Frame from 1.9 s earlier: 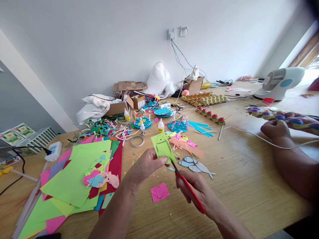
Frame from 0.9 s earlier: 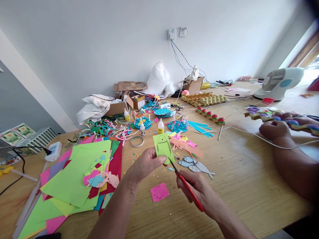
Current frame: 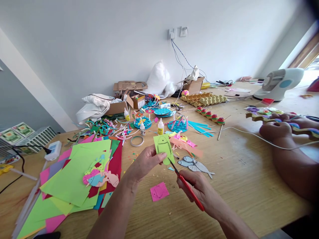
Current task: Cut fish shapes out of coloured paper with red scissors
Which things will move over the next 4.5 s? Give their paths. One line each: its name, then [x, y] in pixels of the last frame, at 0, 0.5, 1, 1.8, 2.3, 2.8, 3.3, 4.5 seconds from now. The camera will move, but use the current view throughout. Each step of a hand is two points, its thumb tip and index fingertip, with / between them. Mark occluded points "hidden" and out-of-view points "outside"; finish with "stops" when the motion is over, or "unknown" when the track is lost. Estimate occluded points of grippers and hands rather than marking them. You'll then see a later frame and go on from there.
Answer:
green paper with fish drawing: [163, 147] [165, 146] [168, 149] [165, 164] [164, 165] [165, 165] stops
red-handled scissors: [186, 184] [183, 182] [184, 175] [183, 180] [183, 181] [184, 182] stops
left hand: [167, 154]/[168, 158] [170, 151]/[168, 151] [166, 147]/[163, 138] [169, 157]/[167, 162] stops
right hand: [174, 177]/[186, 192] [175, 172]/[176, 189] [179, 166]/[174, 181] [174, 171]/[178, 190] [173, 172]/[177, 190] [174, 174]/[174, 189] stops

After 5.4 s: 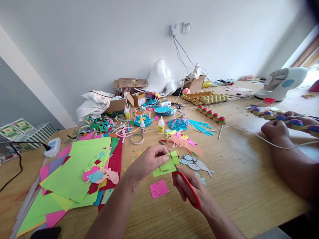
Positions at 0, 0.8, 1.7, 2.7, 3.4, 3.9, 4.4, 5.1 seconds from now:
green paper with fish drawing: [167, 165] [169, 146] [159, 146] [159, 148] [161, 147] stops
red-handled scissors: [185, 181] [183, 170] [183, 175] [186, 179] stops
left hand: [171, 157]/[168, 162] [175, 148]/[172, 144] [166, 147]/[165, 145] [166, 150]/[165, 148] [169, 149]/[168, 146] stops
right hand: [175, 173]/[178, 189] [176, 158]/[174, 174] [174, 167]/[176, 184] [173, 171]/[179, 188] [176, 167]/[180, 186] stops

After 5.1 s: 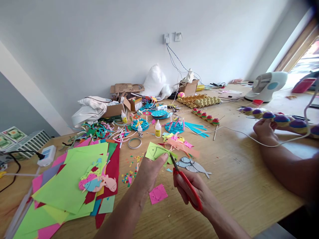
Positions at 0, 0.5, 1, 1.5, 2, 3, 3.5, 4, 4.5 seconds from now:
green paper with fish drawing: [159, 151] [159, 152] [159, 152] [160, 154] [160, 157] [160, 158] [160, 156] [164, 155] [166, 157]
red-handled scissors: [183, 180] [184, 180] [185, 182] [188, 185] [190, 189] [188, 188] [188, 187] [186, 186] [182, 184]
left hand: [167, 153]/[167, 151] [169, 154]/[166, 151] [169, 154]/[167, 151] [170, 158]/[168, 156] [169, 163]/[170, 159] [168, 162]/[170, 162] [167, 158]/[167, 161] [171, 155]/[168, 159] [172, 156]/[170, 159]
right hand: [174, 171]/[177, 189] [175, 173]/[176, 190] [176, 173]/[177, 191] [176, 179]/[180, 194] [179, 185]/[190, 200] [180, 185]/[189, 199] [178, 184]/[188, 198] [177, 175]/[179, 195] [175, 172]/[173, 187]

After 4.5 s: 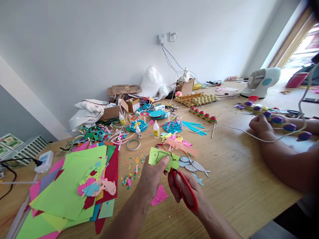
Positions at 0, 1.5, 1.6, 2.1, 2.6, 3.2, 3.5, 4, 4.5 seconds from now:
red-handled scissors: [180, 184] [182, 185] [182, 185] [183, 185] [184, 187] [185, 187] stops
left hand: [169, 157]/[168, 160] [168, 156]/[166, 158] [168, 157]/[166, 158] [169, 158]/[166, 158] [167, 160]/[166, 161] [168, 161]/[166, 162] [168, 162]/[166, 164] stops
right hand: [173, 173]/[171, 188] [172, 175]/[172, 191] [172, 175]/[172, 191] [173, 176]/[177, 194] [175, 180]/[178, 196] [176, 181]/[178, 197] [176, 182]/[181, 198] [177, 183]/[186, 199] [178, 187]/[187, 201]

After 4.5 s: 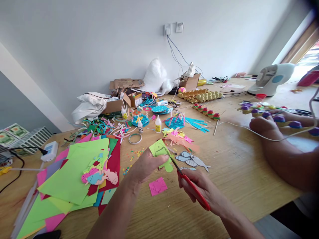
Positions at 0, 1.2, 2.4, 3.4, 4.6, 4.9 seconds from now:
left hand: [169, 157]/[166, 158] [173, 150]/[168, 154] [173, 151]/[169, 156] [173, 152]/[169, 156] [172, 155]/[168, 158] [171, 155]/[167, 158]
right hand: [180, 178]/[187, 192] [177, 170]/[178, 188] [176, 169]/[175, 183] [175, 169]/[175, 183] [175, 169]/[178, 187] [173, 170]/[180, 187]

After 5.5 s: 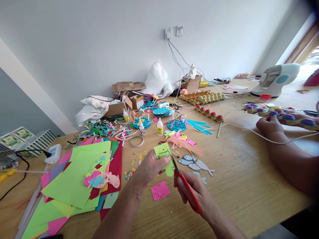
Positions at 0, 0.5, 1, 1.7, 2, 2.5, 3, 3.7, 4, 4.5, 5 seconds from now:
green paper with fish drawing: [164, 155] [165, 156] [164, 156] [165, 157] [165, 157] [165, 158] [167, 160] [166, 162] [165, 162] stops

